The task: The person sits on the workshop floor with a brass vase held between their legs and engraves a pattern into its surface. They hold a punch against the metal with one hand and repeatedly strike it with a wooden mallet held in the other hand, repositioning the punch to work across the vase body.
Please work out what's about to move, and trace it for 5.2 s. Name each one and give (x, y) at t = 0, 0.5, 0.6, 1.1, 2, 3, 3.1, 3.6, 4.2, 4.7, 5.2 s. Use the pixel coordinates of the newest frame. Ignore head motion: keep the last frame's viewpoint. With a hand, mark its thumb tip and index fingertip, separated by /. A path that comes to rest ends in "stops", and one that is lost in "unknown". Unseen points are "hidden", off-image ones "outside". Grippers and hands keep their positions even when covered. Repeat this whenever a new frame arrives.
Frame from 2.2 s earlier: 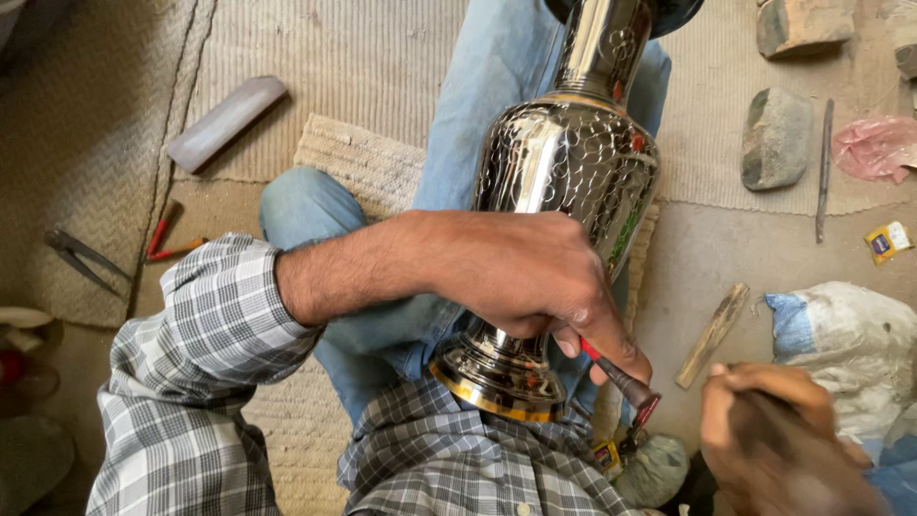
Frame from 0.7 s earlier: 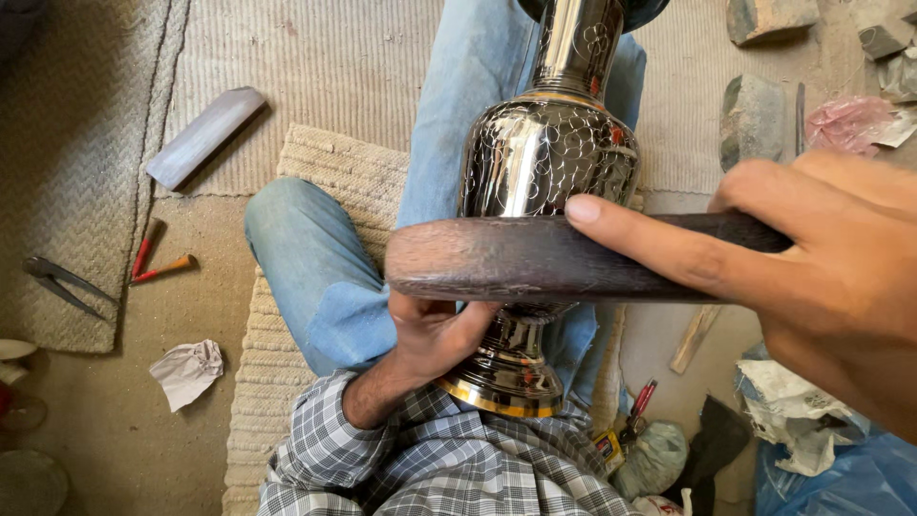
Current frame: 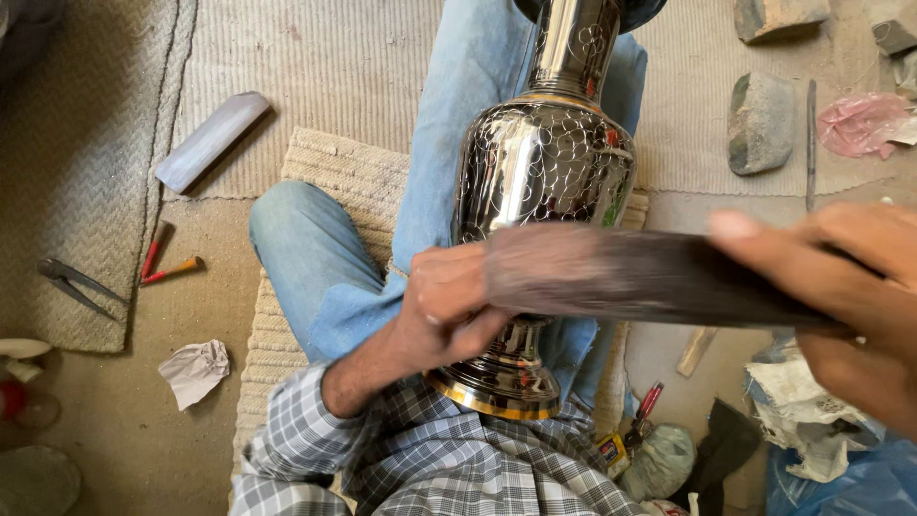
metal punch with red band: hidden (597, 340) (606, 351) (490, 249) hidden hidden hidden (567, 286) (597, 328) (604, 353) (612, 343)
dark wooden mallet: (666, 278) (845, 400) (738, 405) (739, 396) (503, 271) (551, 285) (603, 267) (712, 273) (703, 353) (776, 440) (711, 387)
left hand: (512, 305)/(532, 281) (525, 311)/(608, 318) (525, 310)/(625, 329) (509, 273)/(503, 236) (461, 307)/(426, 265) (482, 305)/(436, 286) (494, 298)/(480, 268) (549, 305)/(581, 265) (549, 315)/(623, 310) (570, 354)/(647, 347) (577, 346)/(659, 352)
right hand: (813, 297)/(736, 226) (750, 366)/(763, 352) (723, 372)/(753, 347) (609, 352)/(645, 339) (725, 301)/(587, 244) (751, 316)/(656, 251) (758, 306)/(679, 242) (731, 328)/(748, 271) (693, 359)/(723, 341) (685, 380)/(711, 381) (645, 368)/(683, 366)

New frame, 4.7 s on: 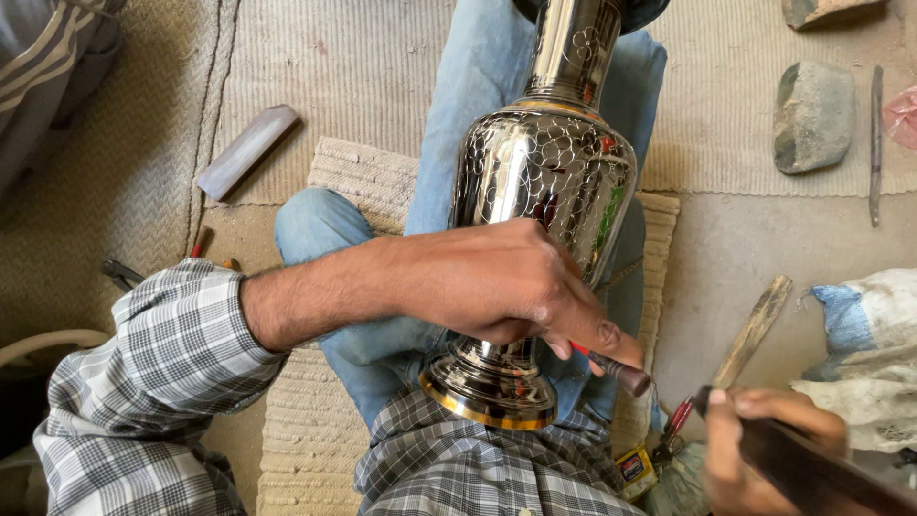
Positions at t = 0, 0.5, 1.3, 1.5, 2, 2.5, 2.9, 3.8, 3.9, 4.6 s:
metal punch with red band: (608, 364) (621, 354) (607, 353) (603, 271) (598, 288) (617, 311) (615, 358) (620, 348) (623, 335) (539, 236)
dark wooden mallet: (814, 467) (745, 404) (697, 395) (791, 426) (788, 370) (768, 351) (787, 457) (749, 421) (700, 374) (724, 277)
left hand: (574, 363)/(652, 360) (584, 355)/(670, 366) (578, 346)/(654, 358) (579, 294)/(640, 254) (581, 297)/(629, 265) (589, 321)/(659, 297) (584, 359)/(671, 377) (586, 349)/(676, 359) (581, 338)/(671, 339) (548, 271)/(550, 213)
right hand: (712, 396)/(741, 398) (673, 380)/(713, 380) (667, 378)/(707, 375) (643, 364)/(712, 355) (667, 365)/(703, 353) (703, 367)/(769, 353) (668, 370)/(707, 381) (680, 374)/(726, 380) (684, 371)/(721, 378) (727, 322)/(792, 277)

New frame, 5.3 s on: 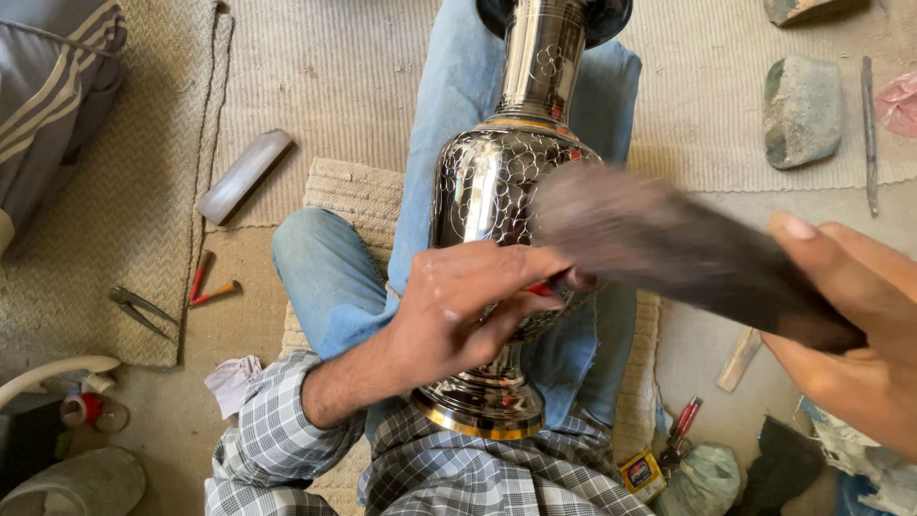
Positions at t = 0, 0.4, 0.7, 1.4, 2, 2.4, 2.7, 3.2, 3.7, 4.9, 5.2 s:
metal punch with red band: (556, 285) (509, 281) (534, 291) hidden hidden hidden hidden (560, 313) hidden (570, 297) (566, 296)
dark wooden mallet: (688, 255) (702, 260) (692, 263) (576, 257) (663, 280) (648, 288) (661, 300) (774, 276) (668, 294) (831, 235) (713, 248)
left hand: (541, 300)/(559, 265) (516, 298)/(523, 254) (522, 307)/(540, 270) (486, 310)/(449, 280) (503, 301)/(497, 270) (504, 310)/(501, 277) (522, 308)/(524, 282) (524, 317)/(573, 291) (512, 318)/(543, 297) (544, 308)/(581, 267) (527, 308)/(565, 283)
right hand: (790, 309)/(772, 235) (726, 326)/(786, 225) (752, 329)/(768, 252) (730, 319)/(702, 246) (800, 318)/(739, 243) (782, 323)/(719, 256) (794, 340)/(730, 269) (777, 341)/(787, 301) (770, 341)/(737, 255) (765, 317)/(822, 247) (751, 328)/(756, 231)

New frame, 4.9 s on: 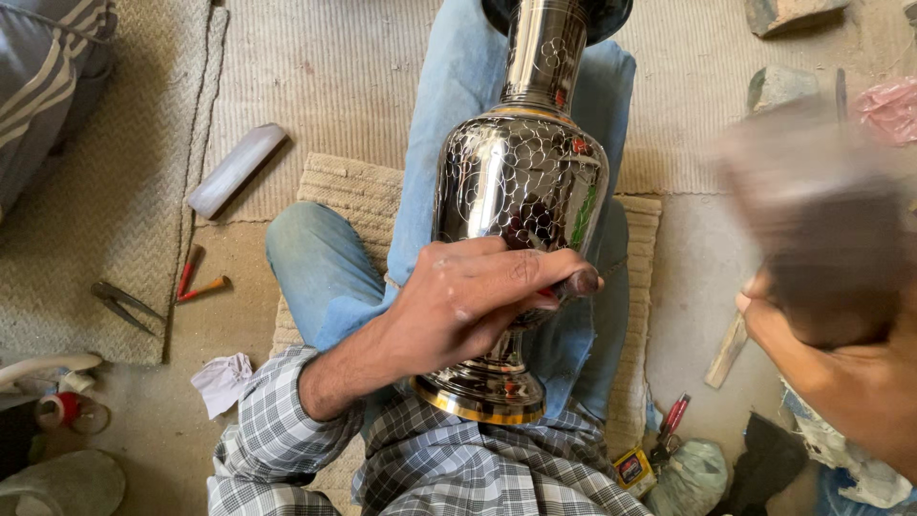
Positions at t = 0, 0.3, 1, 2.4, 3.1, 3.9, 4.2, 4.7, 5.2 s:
metal punch with red band: (569, 288) (565, 288) hidden (469, 218) (570, 282) (587, 320) (593, 316) (606, 322) (602, 324)
dark wooden mallet: (817, 229) (705, 242) (640, 247) (752, 333) (819, 389) (675, 341) (780, 350) (760, 364) (785, 394)
left hand: (542, 300)/(580, 257) (525, 300)/(564, 274) (511, 288)/(491, 254) (493, 248)/(475, 195) (538, 297)/(591, 251) (551, 316)/(636, 300) (531, 314)/(622, 289) (570, 337)/(653, 324) (568, 329)/(649, 319)
right hand: (754, 310)/(808, 240) (741, 320)/(747, 225) (752, 300)/(722, 193) (600, 323)/(751, 268) (736, 366)/(800, 344) (685, 374)/(738, 355) (693, 368)/(756, 331) (667, 377)/(764, 348) (679, 371)/(720, 369)

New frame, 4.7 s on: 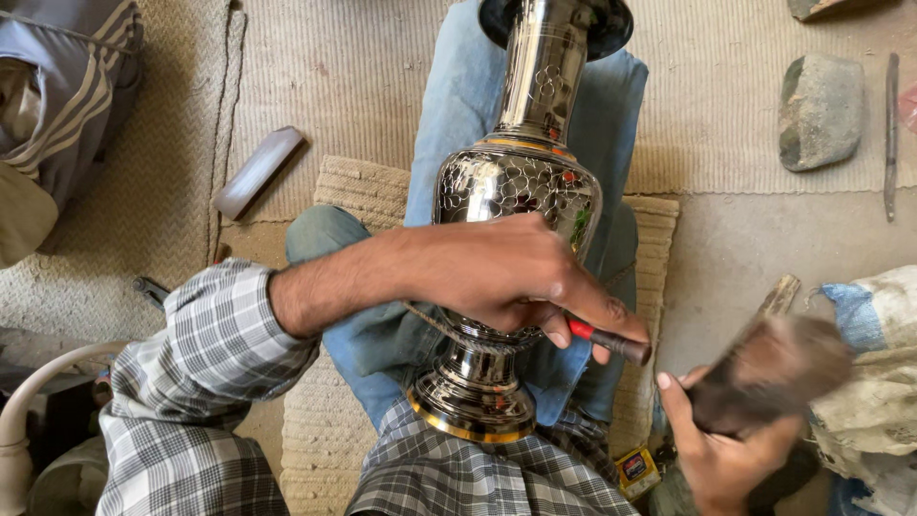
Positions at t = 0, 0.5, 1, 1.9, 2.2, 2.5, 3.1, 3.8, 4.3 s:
metal punch with red band: (602, 338) (597, 340) (577, 285) (538, 282) (528, 250) (530, 258) (581, 275) (590, 292) (588, 266)
dark wooden mallet: (767, 377) (791, 408) (722, 296) (662, 271) (708, 211) (685, 222) (716, 271) (724, 293) (737, 305)
left hand: (567, 350)/(647, 343) (566, 341)/(643, 338) (536, 301)/(591, 258) (537, 289)/(554, 236) (531, 272)/(529, 213) (532, 278)/(532, 226) (548, 297)/(599, 244) (534, 302)/(614, 268) (559, 282)/(616, 252)
right hand: (671, 384)/(772, 361) (685, 377)/(726, 378) (725, 342)/(757, 291) (745, 334)/(734, 222) (784, 293)/(802, 228) (749, 301)/(737, 239) (738, 336)/(761, 249) (705, 342)/(740, 307) (695, 363)/(743, 316)

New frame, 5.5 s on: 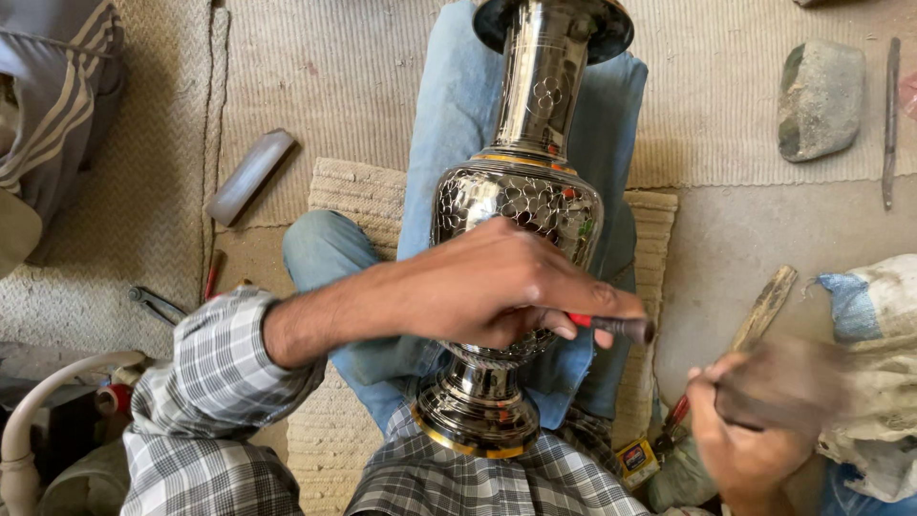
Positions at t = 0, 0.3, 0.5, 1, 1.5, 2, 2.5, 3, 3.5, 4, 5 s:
metal punch with red band: (606, 324) (598, 296) (571, 282) (502, 260) (499, 271) (534, 262) (588, 283) (610, 345) (587, 286) (517, 265) (546, 253)
dark wooden mallet: (781, 387) (728, 290) (708, 278) (673, 216) (637, 227) (694, 198) (706, 285) (835, 434) (723, 285) (650, 200) (709, 162)
left hand: (539, 318)/(650, 306) (535, 307)/(626, 269) (536, 305)/(585, 249) (523, 283)/(512, 237) (513, 278)/(485, 236) (540, 285)/(540, 227) (556, 301)/(614, 256) (548, 326)/(652, 337) (557, 301)/(604, 249) (522, 286)/(518, 242) (547, 279)/(547, 220)
right hand: (701, 373)/(748, 360) (722, 344)/(762, 301) (748, 330)/(792, 246) (766, 288)/(735, 182) (774, 279)/(691, 187) (757, 288)/(730, 178) (740, 347)/(776, 268) (751, 385)/(822, 385) (756, 338)/(784, 277) (759, 242)/(685, 152) (794, 252)/(749, 130)

